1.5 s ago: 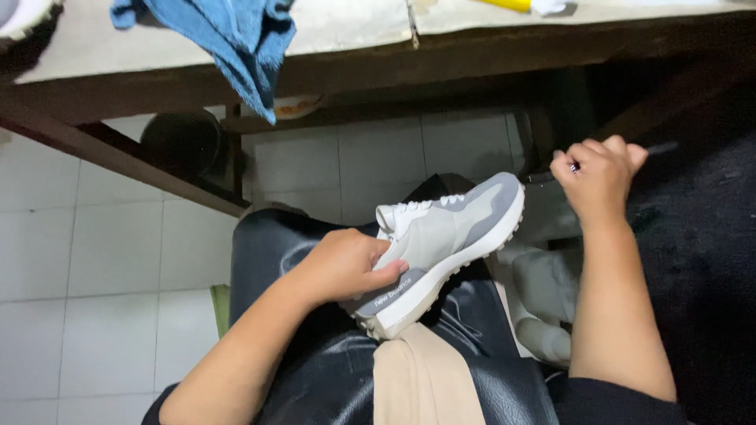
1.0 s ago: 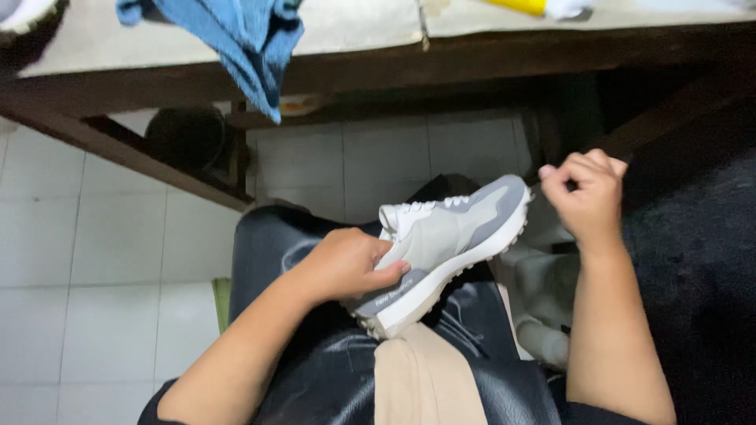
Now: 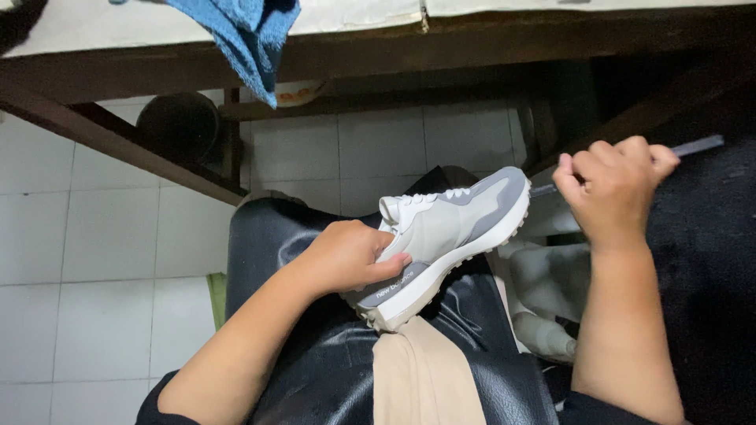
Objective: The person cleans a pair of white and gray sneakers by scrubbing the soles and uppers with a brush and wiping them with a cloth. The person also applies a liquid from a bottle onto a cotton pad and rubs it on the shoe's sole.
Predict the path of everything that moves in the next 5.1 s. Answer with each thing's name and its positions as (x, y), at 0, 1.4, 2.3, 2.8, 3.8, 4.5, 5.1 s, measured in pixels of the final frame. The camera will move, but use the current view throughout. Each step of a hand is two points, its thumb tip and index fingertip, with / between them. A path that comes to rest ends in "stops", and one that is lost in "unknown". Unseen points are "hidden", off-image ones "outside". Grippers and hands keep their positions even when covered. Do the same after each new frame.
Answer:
black toothbrush: (620, 166) (575, 183) (582, 188) (597, 171) (602, 165) (604, 165) (601, 182)
left hand: (405, 260)/(365, 260) (406, 255)/(375, 267) (406, 259)/(375, 266) (406, 256)/(375, 267) (405, 258)/(376, 265) (407, 257)/(375, 266) (398, 240)/(347, 238)
right hand: (568, 156)/(579, 181) (539, 162)/(554, 186) (544, 170)/(558, 193) (563, 155)/(575, 172) (570, 147)/(583, 168) (571, 150)/(582, 169) (565, 152)/(566, 159)

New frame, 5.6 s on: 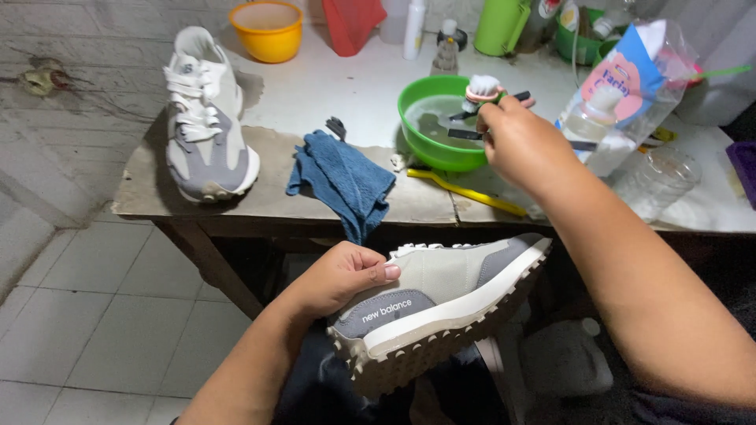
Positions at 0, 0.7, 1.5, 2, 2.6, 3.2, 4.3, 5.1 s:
white and gray New Balance sneaker: (435, 305) (390, 327) (427, 381) (434, 388) (430, 386) (426, 374) stops
black toothbrush: (520, 141) (497, 134) stops
blue cloth: (343, 179) (350, 143) (481, 375) (505, 364) (511, 360) (481, 367) (434, 395) (456, 404)
left hand: (399, 271)/(374, 291) (355, 307)/(328, 321) (397, 378)/(367, 382) (403, 388)/(374, 394) (400, 384)/(378, 394) (401, 363)/(376, 375) (395, 372)/(372, 382) (393, 366)/(371, 378)
right hand: (491, 140)/(487, 134) (364, 107)/(375, 100) (479, 401)/(465, 397) (521, 380)/(504, 373) (530, 368)/(515, 359) (463, 394)/(453, 382) (443, 413)/(418, 410) (469, 412)/(451, 413)

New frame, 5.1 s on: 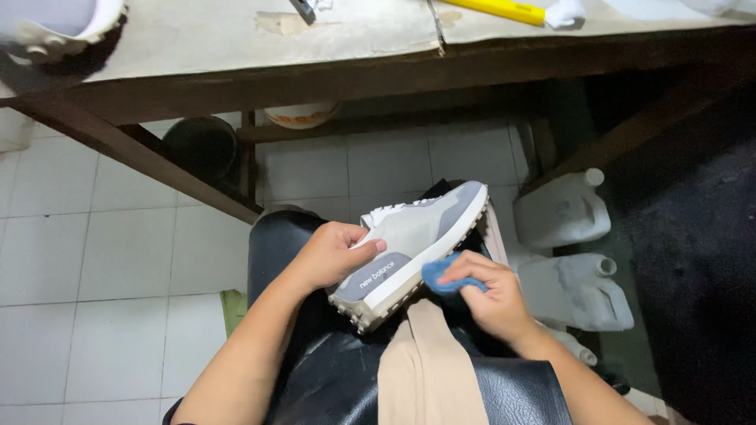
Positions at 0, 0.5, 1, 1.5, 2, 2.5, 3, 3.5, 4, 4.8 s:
white and gray New Balance sneaker: (411, 250) (383, 230) (344, 181) (368, 158) (596, 63) outside (673, 24) (661, 24) (488, 189) (444, 225)
blue cloth: (449, 274) (438, 249) outside outside stops
white cotton pad: hidden hidden hidden hidden hidden hidden hidden outside (552, 103) (433, 191)
left hand: (379, 248)/(356, 262) (361, 220)/(318, 237) (306, 99)/(318, 136) (301, 146)/(242, 140) outside outside outside outside (464, 138)/(405, 143) (424, 200)/(420, 191)
right hand: (463, 281)/(443, 285) (447, 229)/(422, 222) outside (441, 103)/(398, 76) outside outside outside outside (600, 100)/(586, 80) (444, 196)/(440, 174)

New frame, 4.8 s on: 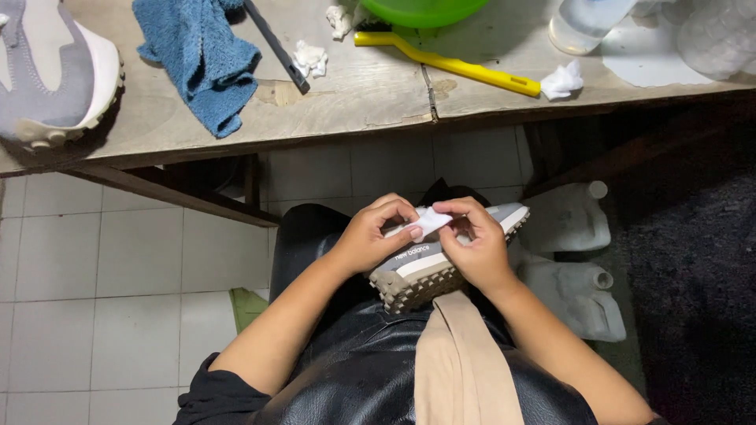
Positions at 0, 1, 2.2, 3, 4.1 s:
white and gray New Balance sneaker: (439, 257) (441, 250) (441, 246) (444, 244) (582, 188)
white cotton pad: (430, 222) (432, 228) (436, 225) (449, 207) outside
left hand: (421, 232)/(417, 222) (418, 226)/(420, 222) (430, 224)/(427, 212) (431, 218)/(415, 227) (586, 109)/(564, 139)
right hand: (441, 225)/(437, 205) (432, 238)/(433, 231) (432, 231)/(434, 218) (462, 221)/(465, 212) outside

